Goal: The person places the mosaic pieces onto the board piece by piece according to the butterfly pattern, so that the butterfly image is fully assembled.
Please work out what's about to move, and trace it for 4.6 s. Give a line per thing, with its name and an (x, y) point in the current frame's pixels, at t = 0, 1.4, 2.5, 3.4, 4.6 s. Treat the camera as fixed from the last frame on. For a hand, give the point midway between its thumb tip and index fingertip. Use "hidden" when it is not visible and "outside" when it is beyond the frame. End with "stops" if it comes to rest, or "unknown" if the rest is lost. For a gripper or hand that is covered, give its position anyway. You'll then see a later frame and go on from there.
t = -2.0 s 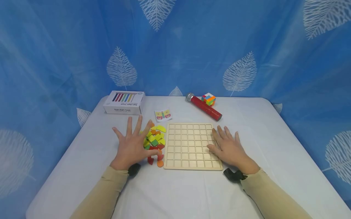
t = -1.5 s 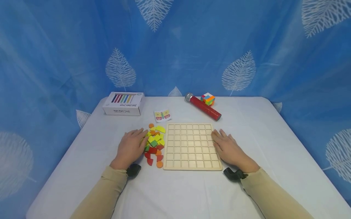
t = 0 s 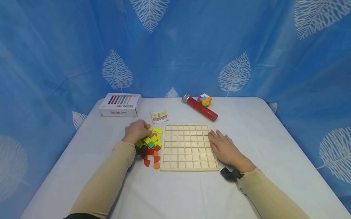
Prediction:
yellow square tile: (150, 133) (168, 132) stops
left hand: (150, 133) (169, 130) (139, 132) (148, 141) (151, 134)

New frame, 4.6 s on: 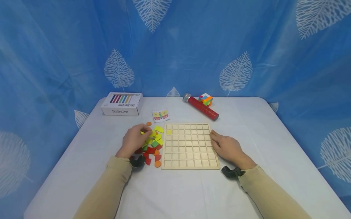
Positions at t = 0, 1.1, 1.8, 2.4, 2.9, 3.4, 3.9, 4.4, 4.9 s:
yellow square tile: (149, 133) (176, 131) stops
yellow square tile: (161, 130) (161, 130) (161, 130) (161, 130) (161, 130) (161, 131) (161, 132) (167, 130) (182, 130)
left hand: (152, 133) (175, 130) (166, 127) (161, 130) (162, 130) (161, 131) (160, 130) (167, 128) (181, 129)

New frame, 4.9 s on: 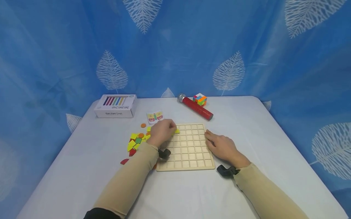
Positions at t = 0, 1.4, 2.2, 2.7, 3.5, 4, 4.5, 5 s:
orange round tile: (143, 125) hidden (144, 125) (146, 125) (182, 132) stops
left hand: (176, 129) (148, 122) (144, 126) (145, 124) (183, 130) (183, 132) (151, 129) (156, 139)

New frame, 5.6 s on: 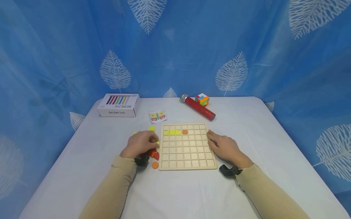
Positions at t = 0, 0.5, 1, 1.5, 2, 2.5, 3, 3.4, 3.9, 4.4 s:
yellow square tile: hidden hidden hidden hidden hidden hidden (155, 141) (157, 136) (171, 133) (189, 130)
left hand: (159, 145) (159, 145) (159, 145) (157, 143) (158, 138) (157, 144) (157, 143) (157, 140) (171, 131) (190, 128)

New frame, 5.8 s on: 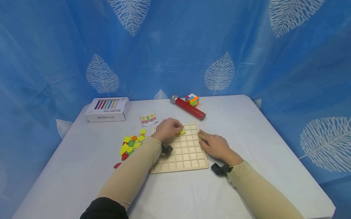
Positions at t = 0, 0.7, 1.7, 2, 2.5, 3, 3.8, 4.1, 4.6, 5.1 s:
yellow square tile: (141, 138) (141, 138) (141, 138) (141, 138) (141, 138) (142, 138) (143, 138) (150, 135) (181, 130) (189, 130)
left hand: (184, 129) (185, 131) (172, 126) (138, 128) (141, 139) (142, 140) (142, 138) (150, 134) (180, 128) (188, 129)

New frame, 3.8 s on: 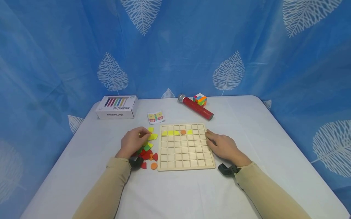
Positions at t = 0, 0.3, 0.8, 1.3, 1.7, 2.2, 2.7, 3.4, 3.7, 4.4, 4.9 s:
yellow square tile: (151, 136) (158, 134) (189, 129) (196, 130) stops
yellow square tile: hidden hidden hidden (134, 144) (134, 144) (134, 144) (134, 144) (133, 143) (133, 143) (135, 140) (142, 135)
left hand: (150, 136) (158, 132) (188, 127) (196, 128) (195, 131) (180, 125) (131, 139) (132, 147) (130, 144) (135, 139) (142, 133)

